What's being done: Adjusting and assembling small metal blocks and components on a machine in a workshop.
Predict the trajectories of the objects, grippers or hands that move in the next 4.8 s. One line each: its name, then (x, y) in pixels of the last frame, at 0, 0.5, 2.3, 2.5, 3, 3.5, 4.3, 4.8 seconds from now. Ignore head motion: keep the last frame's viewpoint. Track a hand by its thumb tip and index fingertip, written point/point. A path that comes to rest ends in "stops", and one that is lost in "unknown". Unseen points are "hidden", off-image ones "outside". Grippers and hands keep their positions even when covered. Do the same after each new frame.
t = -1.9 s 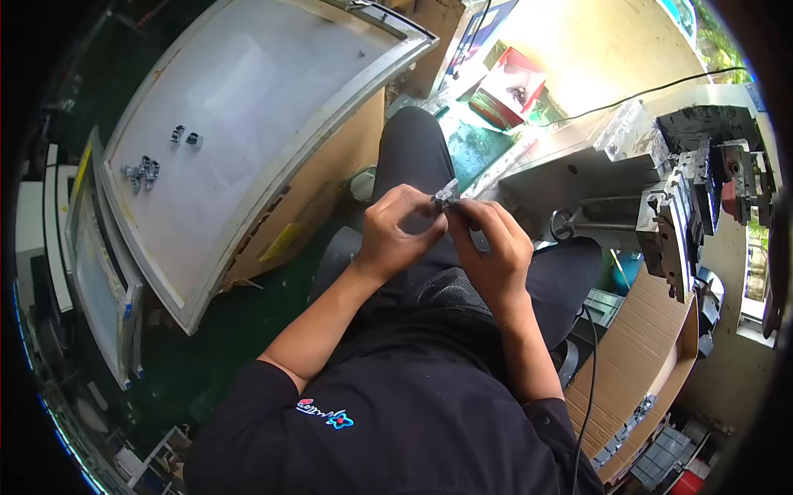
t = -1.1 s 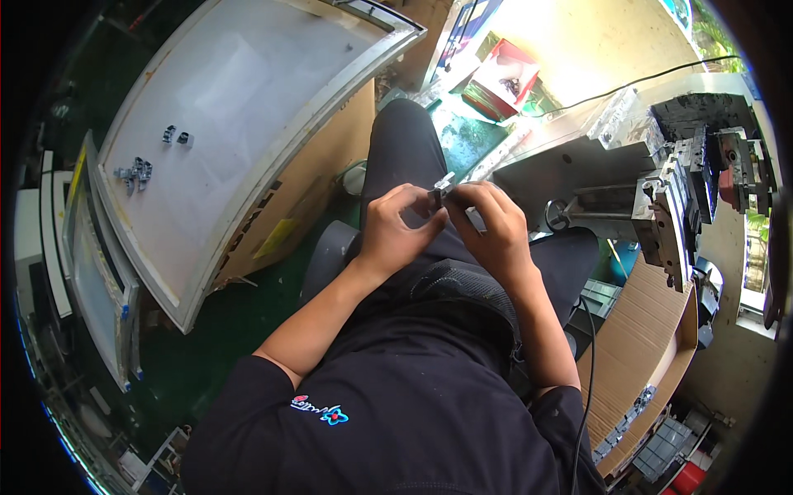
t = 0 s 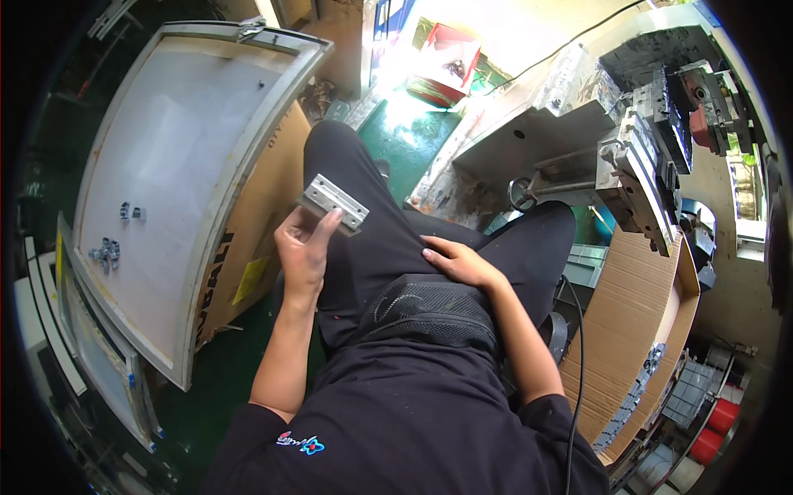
drilled metal plate assembly: (335, 204) (346, 205) (377, 166) (376, 154) (254, 244) (285, 454) (289, 467) (455, 403)
small dark screw: hidden hidden hidden (442, 200) (424, 117) (369, 372) hidden hidden
left hand: (338, 210)/(336, 201) (344, 213)/(342, 205) (377, 170)/(368, 165) (378, 162)/(375, 155) (265, 258)/(267, 258) (303, 466)/(291, 465) (317, 448)/(314, 457) (417, 448)/(469, 381)
right hand: (425, 251)/(421, 233) (423, 255)/(421, 243) (469, 233)/(465, 236) (439, 196)/(441, 200) (431, 139)/(436, 121) (433, 354)/(438, 344) (431, 449)/(453, 411) (471, 327)/(484, 292)

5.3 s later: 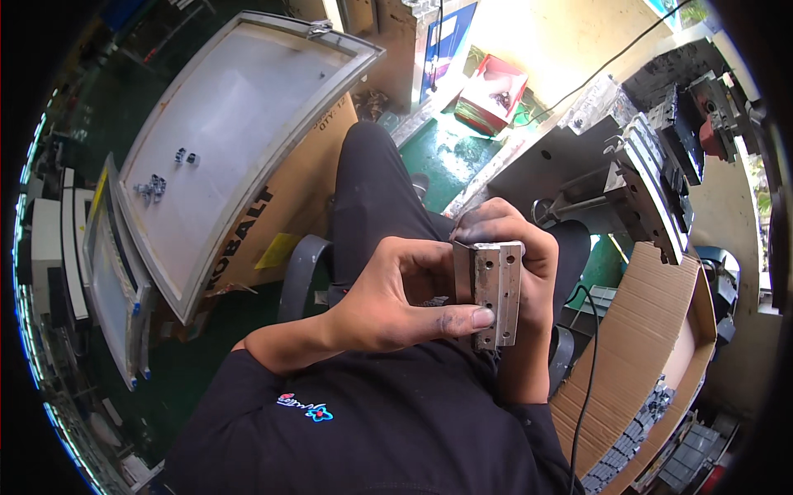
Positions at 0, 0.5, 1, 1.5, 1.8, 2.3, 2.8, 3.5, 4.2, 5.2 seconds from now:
drilled metal plate assembly: (491, 295) (489, 293) (481, 275) (477, 267) (480, 266) (478, 263) (490, 259) (477, 268) (457, 278) (408, 201)
left hand: (481, 324)/(490, 293) (477, 324)/(485, 297) (474, 300)/(480, 278) (465, 295)/(472, 272) (469, 292)/(479, 268) (468, 292)/(478, 264) (478, 288)/(490, 264) (464, 297)/(472, 281) (450, 297)/(463, 274) (408, 215)/(416, 202)
right hand: (476, 250)/(468, 238) (472, 265)/(473, 249) (469, 249)/(471, 225) (453, 248)/(469, 218) (458, 241)/(473, 222) (457, 240)/(473, 227) (470, 211)/(486, 215) (457, 243)/(462, 231) (437, 258)/(447, 233) (433, 229)/(438, 192)

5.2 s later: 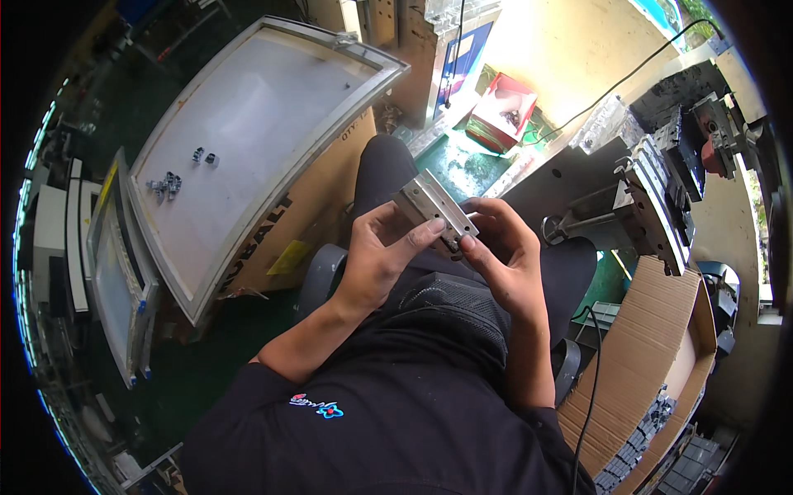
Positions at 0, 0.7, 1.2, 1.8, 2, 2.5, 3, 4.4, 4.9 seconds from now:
drilled metal plate assembly: (437, 213) (419, 215) (393, 198) (398, 202) (398, 202) (404, 203) (405, 204) (388, 193) (387, 192)
small dark screw: (362, 71) (362, 71) (362, 71) (362, 71) (362, 71) (362, 71) (362, 71) (362, 71) (356, 90)
left hand: (438, 226)/(445, 214) (420, 224)/(424, 212) (393, 207)/(395, 200) (399, 208)/(402, 207) (397, 209)/(401, 208) (390, 209)/(406, 210) (394, 209)/(406, 209) (393, 203)/(395, 196) (391, 201)/(393, 195)
right hand: (460, 240)/(465, 205) (457, 222)/(445, 216) (423, 227)/(422, 232) (426, 225)/(423, 228) (425, 225)/(422, 227) (422, 228)/(426, 202) (426, 231)/(427, 217) (461, 74)/(453, 72) (363, 90)/(372, 84)

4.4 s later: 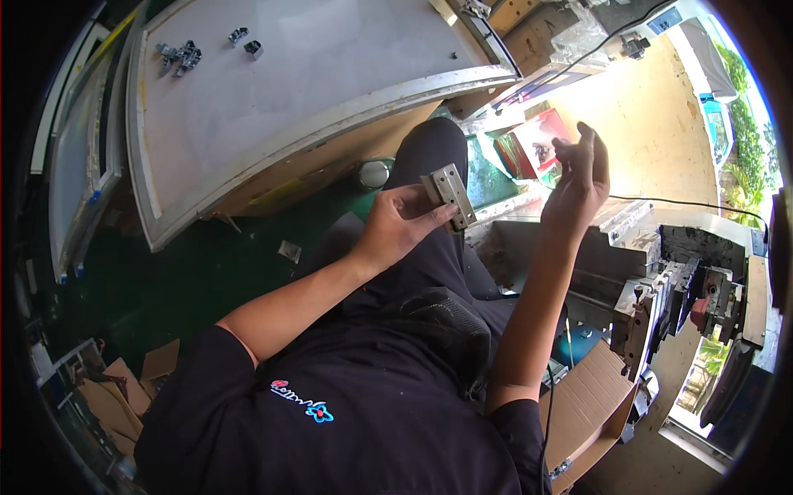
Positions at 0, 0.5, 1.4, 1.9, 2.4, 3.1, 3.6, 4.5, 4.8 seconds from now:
drilled metal plate assembly: (450, 198) (443, 193) (451, 202) (455, 208) (456, 208) (455, 211) (448, 232) (442, 251) (460, 269)
small dark screw: (454, 54) (453, 63) (497, 218) (480, 226) (480, 228) (517, 245) (521, 279) (480, 309) (492, 314)
small dark screw: hidden hidden hidden hidden hidden hidden (475, 230) (474, 250) (485, 257)
left hand: (453, 213)/(454, 203) (447, 207)/(446, 198) (455, 217)/(453, 206) (460, 225)/(458, 214) (459, 227)/(459, 216) (455, 223)/(461, 214) (437, 230)/(462, 239) (437, 255)/(452, 270) (441, 258)/(472, 279)
right hand: (587, 140)/(576, 128) (459, 67)/(469, 66) (502, 228)/(509, 216) (486, 240)/(491, 228) (485, 238)/(491, 227) (514, 257)/(525, 247) (507, 296)/(532, 290) (484, 351)/(518, 337) (494, 330)/(523, 326)

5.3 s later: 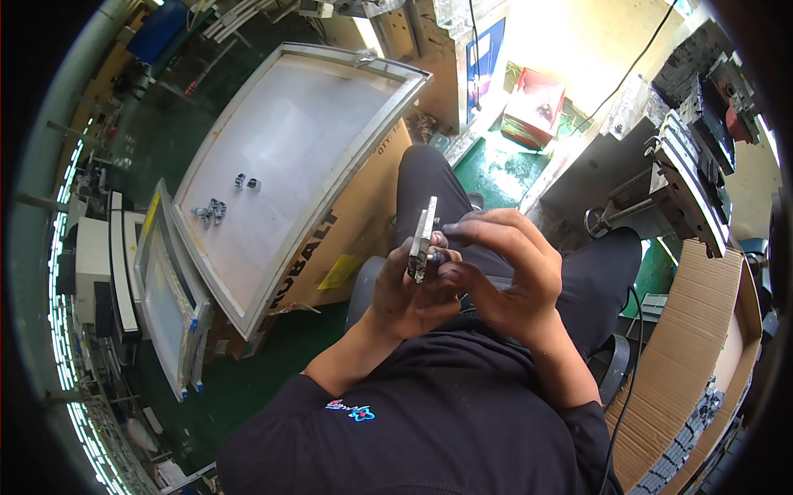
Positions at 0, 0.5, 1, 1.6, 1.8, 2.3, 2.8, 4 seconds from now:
drilled metal plate assembly: (423, 240) (428, 245) (428, 246) (438, 250) (435, 245) (441, 249) (442, 246) (425, 249)
left hand: (403, 238)/(432, 237) (406, 244)/(436, 249) (404, 247)/(436, 246) (405, 253)/(443, 256) (407, 247)/(442, 251) (414, 252)/(447, 254) (417, 250)/(454, 247) (395, 251)/(432, 251)
right hand: (451, 261)/(461, 228) (449, 270)/(459, 246) (458, 269)/(465, 247) (454, 279)/(456, 253) (456, 273)/(464, 245) (460, 276)/(466, 253) (465, 262)/(473, 248) (454, 272)/(459, 254)

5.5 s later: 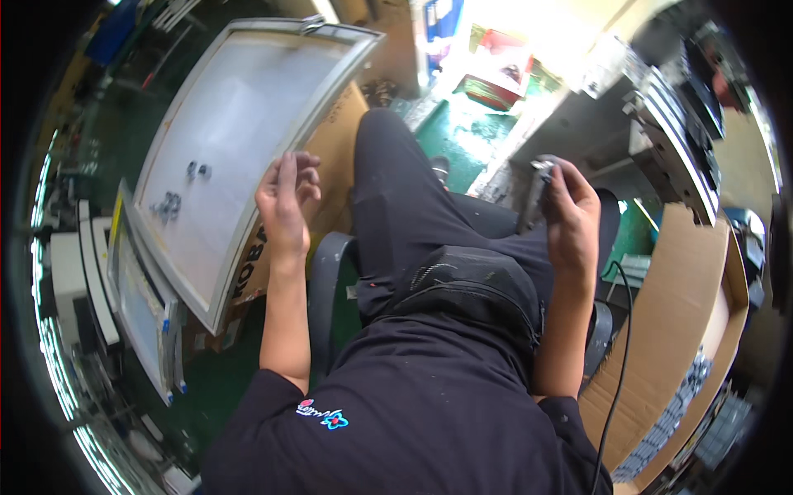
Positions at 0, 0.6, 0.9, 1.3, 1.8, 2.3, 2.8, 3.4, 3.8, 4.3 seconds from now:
drilled metal plate assembly: (535, 194) (471, 210) (493, 203) (510, 166) (497, 144) (489, 158) (413, 116) (361, 133) (375, 128) (389, 128)
left hand: (294, 158)/(313, 164) (378, 198)/(401, 210) (330, 195)/(349, 201) (342, 276)/(343, 281) (382, 277)/(377, 278) (366, 209)/(367, 210) (413, 118)/(404, 113) (361, 121)/(348, 130) (376, 116)/(360, 127) (392, 120)/(372, 126)
right hand: (553, 172)/(540, 162) (487, 173)/(473, 169) (499, 174)/(485, 164) (516, 151)/(499, 142) (500, 129)/(488, 122) (492, 137)/(484, 141) (413, 96)/(412, 98) (426, 254)/(422, 257) (401, 253)/(395, 245) (404, 249)/(398, 242)

